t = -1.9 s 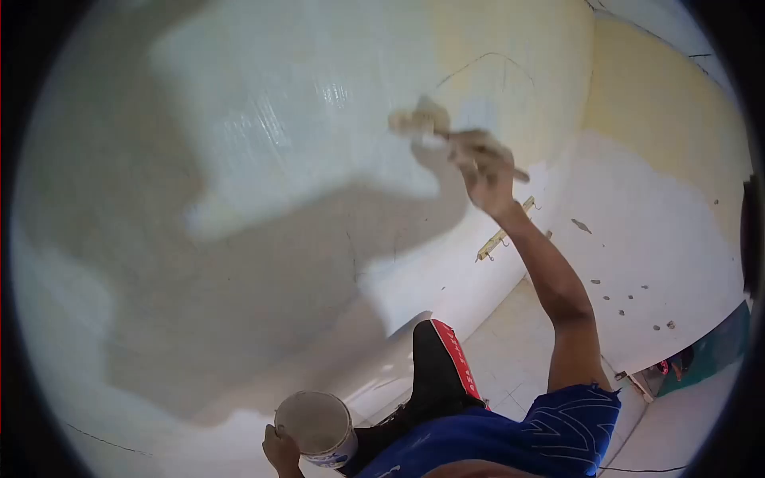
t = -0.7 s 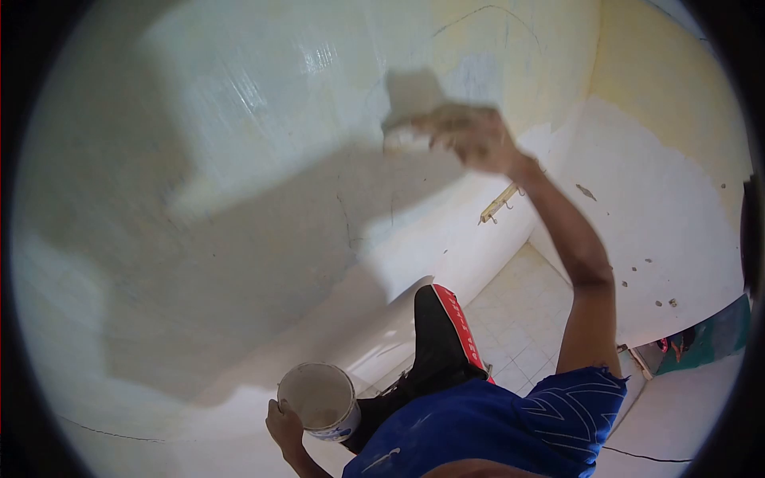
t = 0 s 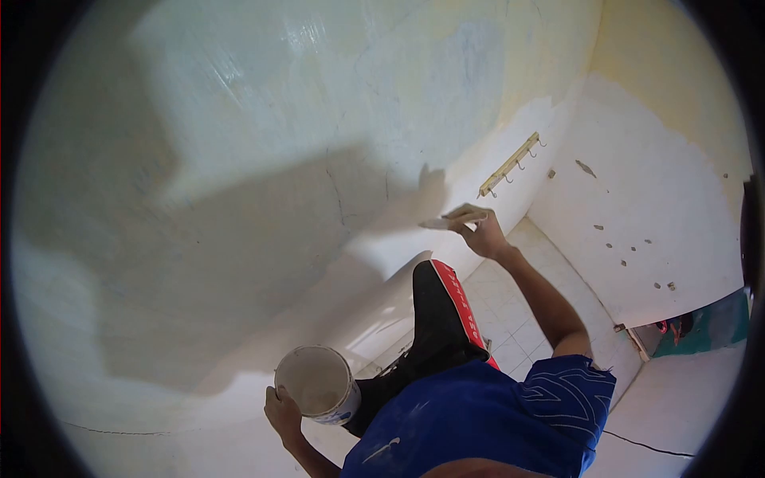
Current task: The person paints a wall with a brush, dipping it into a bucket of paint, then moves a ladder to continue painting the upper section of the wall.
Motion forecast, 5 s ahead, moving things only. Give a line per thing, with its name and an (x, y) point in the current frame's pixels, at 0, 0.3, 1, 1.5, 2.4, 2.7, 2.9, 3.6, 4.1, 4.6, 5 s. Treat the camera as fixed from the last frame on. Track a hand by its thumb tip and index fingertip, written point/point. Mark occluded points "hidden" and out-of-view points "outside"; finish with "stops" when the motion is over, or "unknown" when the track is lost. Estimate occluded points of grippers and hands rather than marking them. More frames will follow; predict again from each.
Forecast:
white paint bucket: (317, 385) (317, 384) (313, 380) (306, 396) (309, 395) (306, 396) (306, 394) (305, 392) stops
wide paintbrush with wooden handle: (454, 220) (471, 230) (351, 309) (308, 386) (303, 390) (308, 392) (309, 393) (306, 358) (320, 347) stops
left hand: (279, 387)/(283, 398) (280, 389)/(283, 399) (278, 387)/(281, 395) (278, 398)/(282, 408) (280, 404)/(284, 410) (278, 402)/(283, 411) stops
right hand: (455, 221)/(451, 215) (469, 227)/(469, 224) (356, 297)/(354, 297) (307, 390)/(309, 379) (303, 391)/(305, 387) (306, 390)/(300, 388) (307, 389)/(301, 388) (302, 355)/(305, 352) (320, 332)/(322, 338) (321, 331)/(322, 337) (326, 331)/(325, 337)

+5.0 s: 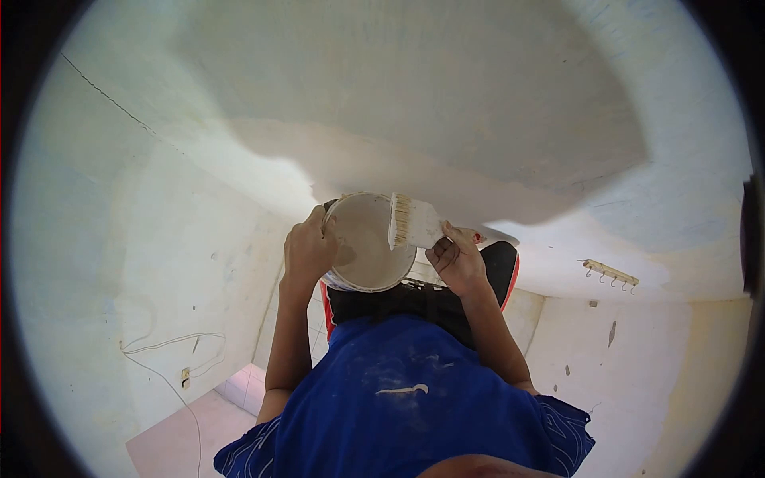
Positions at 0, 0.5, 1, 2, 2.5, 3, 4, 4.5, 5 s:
white paint bucket: (368, 243) (367, 242) (368, 243) (369, 242) (363, 244) (355, 245) (384, 246) (388, 255) (397, 252)
wide paintbrush with wooden handle: (430, 227) (433, 227) (434, 228) (437, 230) (440, 235) (442, 239) hidden hidden hidden
left hand: (331, 221)/(324, 225) (330, 219)/(323, 225) (333, 216)/(322, 228) (334, 219)/(326, 224) (331, 213)/(319, 223) (323, 216)/(310, 224) (344, 224)/(330, 230) (343, 232)/(335, 237) (364, 224)/(358, 212)
right hand: (451, 223)/(439, 223) (454, 225)/(443, 225) (454, 226)/(443, 227) (457, 229)/(447, 230) (458, 235)/(453, 238) (460, 236)/(453, 235) unknown

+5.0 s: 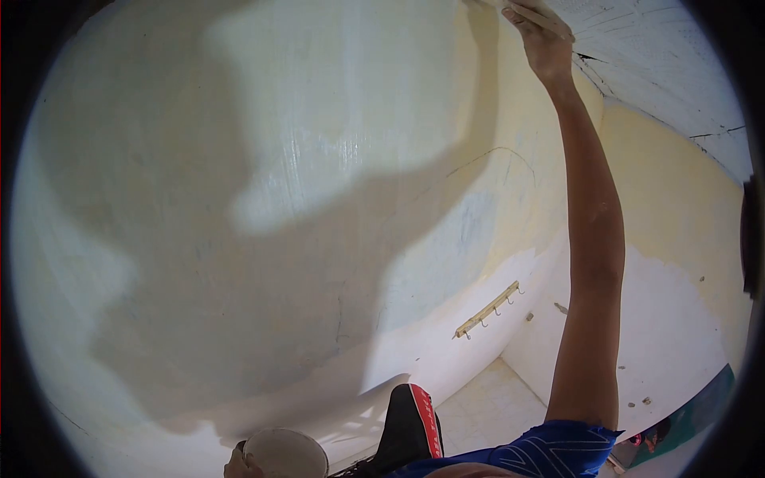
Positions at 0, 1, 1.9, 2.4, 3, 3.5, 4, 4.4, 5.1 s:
wide paintbrush with wooden handle: (521, 10) (550, 42) (522, 68) (507, 82) (497, 165) (496, 103) (484, 166) (487, 134) (555, 131)
right hand: (512, 11)/(506, 5) (519, 34)/(516, 26) (524, 16)/(524, 11) (517, 90)/(511, 77) (503, 168)/(496, 153) (505, 115)/(504, 100) (488, 169)/(484, 156) (494, 148)/(495, 140) (513, 103)/(509, 94)

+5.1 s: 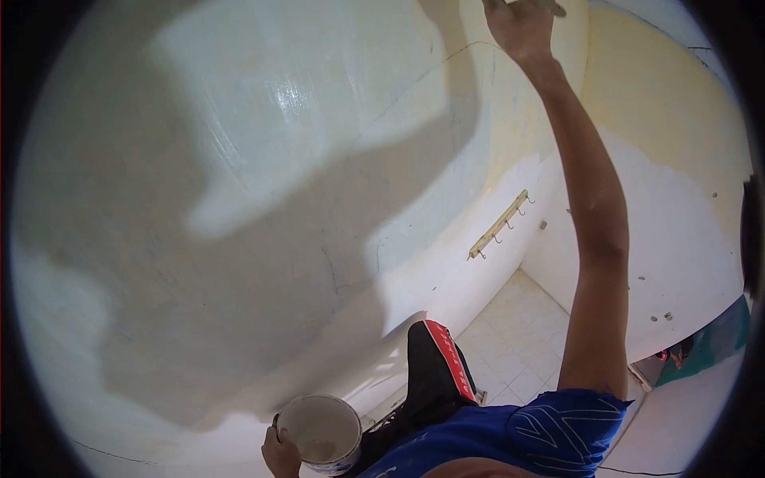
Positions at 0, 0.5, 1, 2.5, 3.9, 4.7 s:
wide paintbrush with wooden handle: (544, 5) (452, 75) (450, 61) (450, 176) hidden hidden
right hand: outside (463, 79)/(449, 67) (472, 78)/(463, 65) (457, 193)/(448, 177) (465, 5)/outside outside

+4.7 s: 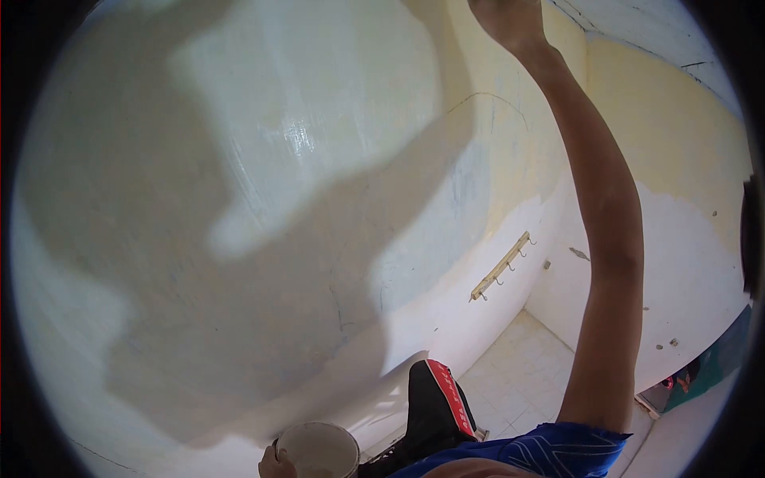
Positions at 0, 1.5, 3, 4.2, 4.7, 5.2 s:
white paint bucket: (318, 453) (314, 461) (302, 468) (311, 454) stops
wide paintbrush with wooden handle: hidden (419, 77) (331, 440) (381, 335) outside (502, 2)
left hand: (282, 449)/(280, 457) (278, 455)/(277, 463) (268, 462)/(269, 471) (278, 451)/(277, 459) (273, 453)/(274, 460) (272, 454)/(273, 462)
right hand: outside (435, 81)/(421, 66) (334, 432)/(330, 430) (398, 349)/(387, 339) outside outside/(506, 5)

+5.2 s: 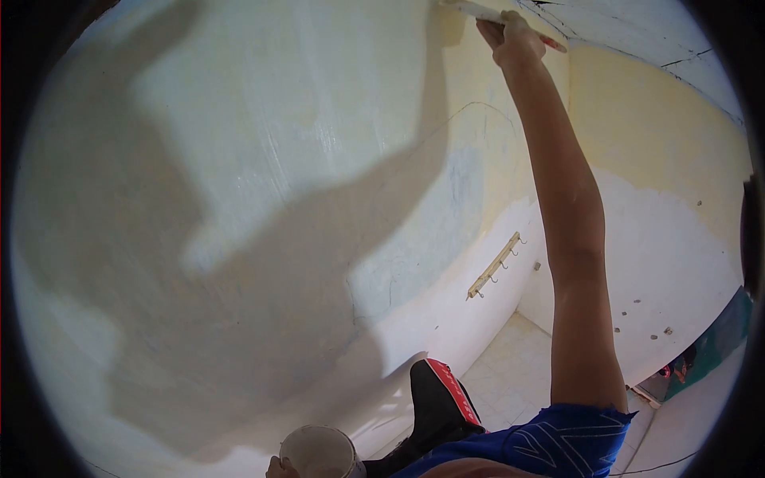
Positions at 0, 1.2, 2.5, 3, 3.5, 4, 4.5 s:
wide paintbrush with wooden handle: (497, 19) (471, 334) (424, 361) (406, 374) (344, 422) (332, 454) (334, 459)
right hand: (505, 10)/(500, 22) (477, 329)/(475, 332) (428, 356)/(428, 359) (412, 369)/(411, 373) (347, 413)/(345, 413) (331, 458)/(341, 455) (332, 462)/(343, 459)

